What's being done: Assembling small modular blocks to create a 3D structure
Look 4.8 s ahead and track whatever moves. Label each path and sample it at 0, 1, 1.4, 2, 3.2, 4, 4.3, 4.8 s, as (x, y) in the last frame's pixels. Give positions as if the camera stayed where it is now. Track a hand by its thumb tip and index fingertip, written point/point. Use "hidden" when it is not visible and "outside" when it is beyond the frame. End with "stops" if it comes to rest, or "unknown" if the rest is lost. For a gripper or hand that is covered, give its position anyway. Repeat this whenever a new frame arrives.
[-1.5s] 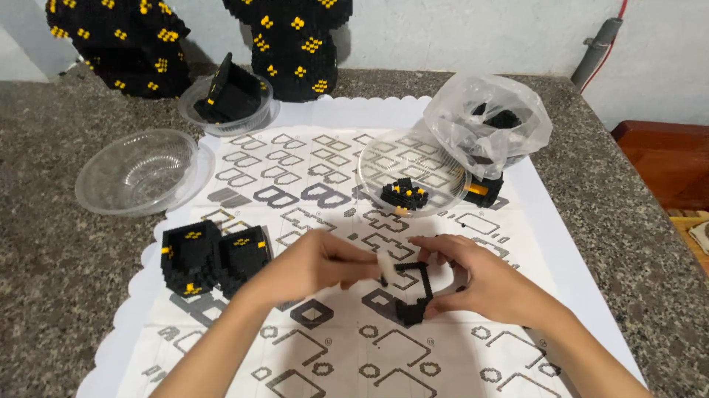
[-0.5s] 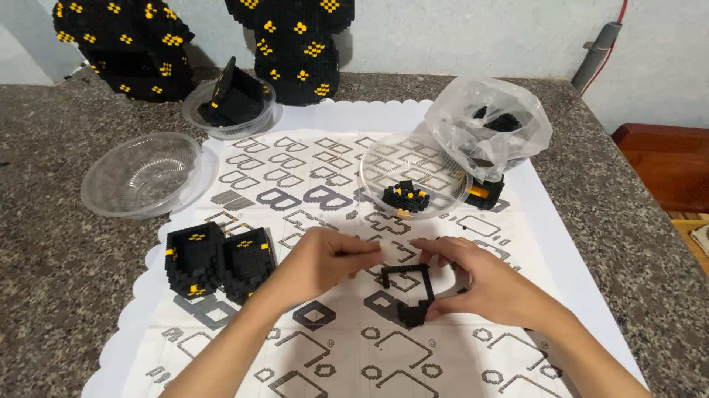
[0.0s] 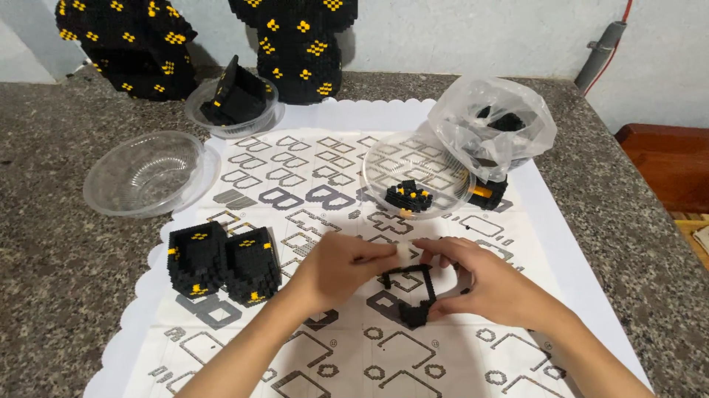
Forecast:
small white plastic hammer: (399, 254) (382, 256) (372, 245) (371, 243) hidden hidden hidden hidden
left hand: (400, 261)/(403, 259) (380, 263)/(385, 259) (366, 255)/(374, 243) (367, 247)/(373, 238) (392, 257)/(393, 259) (386, 252)/(398, 242) (395, 265)/(401, 255) (401, 273)/(408, 265)
right hand: (433, 312)/(414, 244) (432, 312)/(416, 245) (446, 254)/(439, 237) (444, 252)/(434, 243) (417, 278)/(409, 264) (421, 276)/(413, 254) (418, 276)/(404, 258) (426, 270)/(406, 260)

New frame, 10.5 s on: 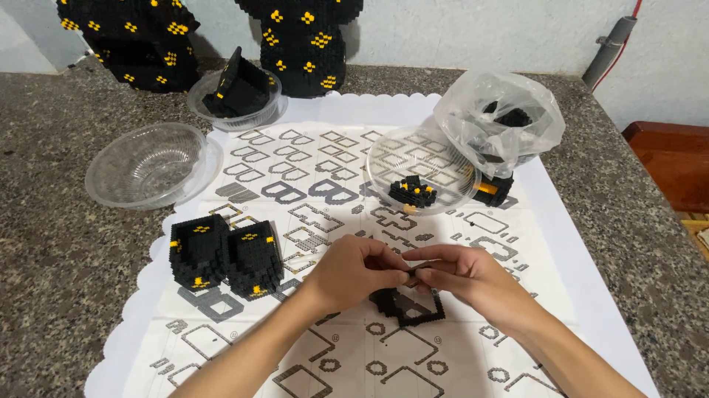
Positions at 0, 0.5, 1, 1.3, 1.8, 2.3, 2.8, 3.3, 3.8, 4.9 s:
small white plastic hammer: hidden hidden hidden hidden hidden hidden (377, 240) (401, 270) (398, 256) (389, 239)
left hand: (404, 278)/(406, 274) (404, 275)/(410, 268) (402, 271)/(409, 264) (401, 268)/(408, 260) (403, 271)/(405, 261) (396, 259)/(400, 256) (376, 245)/(370, 247) (402, 272)/(407, 272) (389, 261)/(398, 253) (383, 245)/(392, 243)
right hand: (419, 275)/(402, 256) (424, 272)/(406, 250) (424, 270)/(410, 246) (425, 271)/(408, 245) (424, 274)/(407, 249) (425, 272)/(411, 261) (425, 306)/(413, 251) (420, 307)/(412, 249) (423, 303)/(410, 254) (434, 268)/(412, 244)

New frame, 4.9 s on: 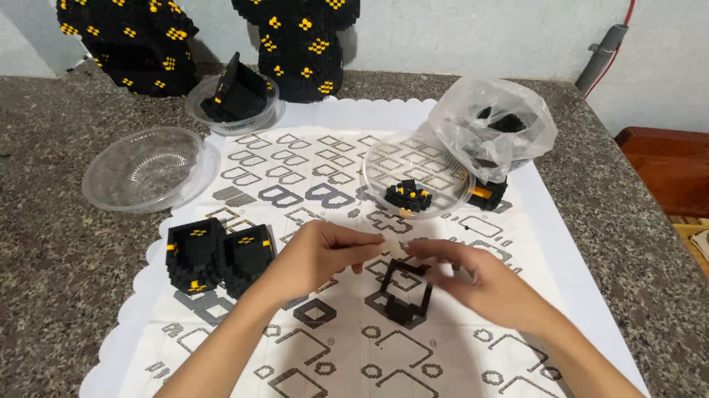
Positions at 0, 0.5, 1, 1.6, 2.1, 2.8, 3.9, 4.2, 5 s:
black block frame assembly: (405, 292) (410, 296) (412, 295) (411, 295) (410, 294) (412, 291) (419, 273) stops
small white plastic hammer: (384, 243) (391, 250) (387, 290) (384, 274) (390, 258) (361, 240) hidden hidden hidden
left hand: (379, 249)/(387, 247) (382, 256)/(390, 256) (378, 293)/(384, 289) (379, 278)/(383, 276) (382, 266)/(387, 261) (361, 243)/(355, 238) (390, 272)/(399, 254) (390, 270)/(400, 252) (392, 286)/(401, 254)
right hand: (429, 272)/(407, 248) (428, 309)/(409, 246) (431, 308)/(408, 249) (432, 309)/(408, 252) (431, 309)/(407, 252) (427, 299)/(411, 248) (442, 272)/(435, 231) (445, 265)/(436, 231) (446, 260)/(437, 227)

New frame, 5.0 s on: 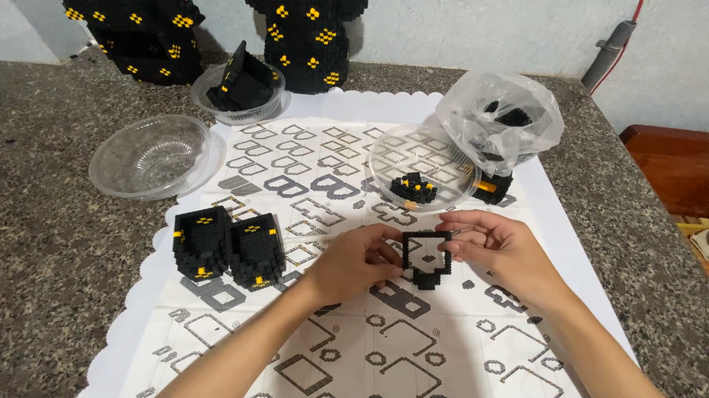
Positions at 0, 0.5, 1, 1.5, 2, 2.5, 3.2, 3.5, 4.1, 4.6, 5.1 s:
black block frame assembly: (425, 259) (428, 258) (418, 281) (409, 287) (405, 279) (408, 281) (417, 280) (427, 283) (437, 257) (430, 260) (428, 263)
left hand: (398, 275)/(407, 245) (396, 273)/(404, 243) (403, 268)/(408, 245) (412, 263)/(420, 245) (405, 261)/(413, 247) (410, 262)/(416, 249) (415, 259)/(418, 247) (419, 261)/(422, 255) (417, 245)/(427, 228) (414, 248)/(424, 238) (411, 250)/(421, 244)
right hand: (452, 251)/(443, 218) (454, 251)/(445, 218) (441, 265)/(427, 241) (428, 271)/(417, 261) (430, 264)/(418, 258) (433, 268)/(417, 263) (439, 266)/(429, 268) (448, 264)/(439, 272) (459, 236)/(442, 236) (456, 245)/(440, 243) (454, 251)/(442, 249)

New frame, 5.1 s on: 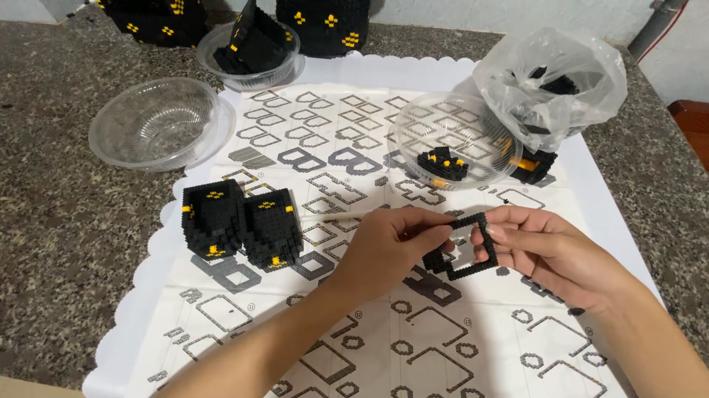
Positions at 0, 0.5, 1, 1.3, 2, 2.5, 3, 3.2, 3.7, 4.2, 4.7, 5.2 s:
black block frame assembly: (462, 247) (448, 261) (447, 260) (453, 259) (457, 251) (463, 251) (462, 251) (461, 251) (457, 253) (457, 254) (450, 262) (448, 259)
small white plastic hammer: (347, 216) (347, 216) (347, 216) (347, 216) (347, 216) (347, 216) (347, 216) (347, 216) (373, 214) (396, 212) (433, 221) (404, 200)
left hand: (446, 231)/(456, 225) (452, 238)/(450, 241) (448, 237)/(448, 239) (449, 235)/(445, 240) (441, 231)/(438, 226) (445, 231)/(442, 223) (444, 229)/(443, 225) (442, 226)/(441, 227) (431, 226)/(435, 224) (385, 224)/(391, 216) (420, 223)/(424, 222) (390, 214)/(411, 212)
right hand: (490, 234)/(476, 231) (470, 246)/(459, 247) (463, 253)/(450, 251) (472, 240)/(461, 224) (491, 243)/(471, 222) (499, 239)/(474, 217) (498, 237)/(473, 217) (498, 240)/(473, 217) (493, 241)/(469, 220) (476, 240)/(462, 227) (462, 274)/(447, 229) (462, 275)/(452, 226)

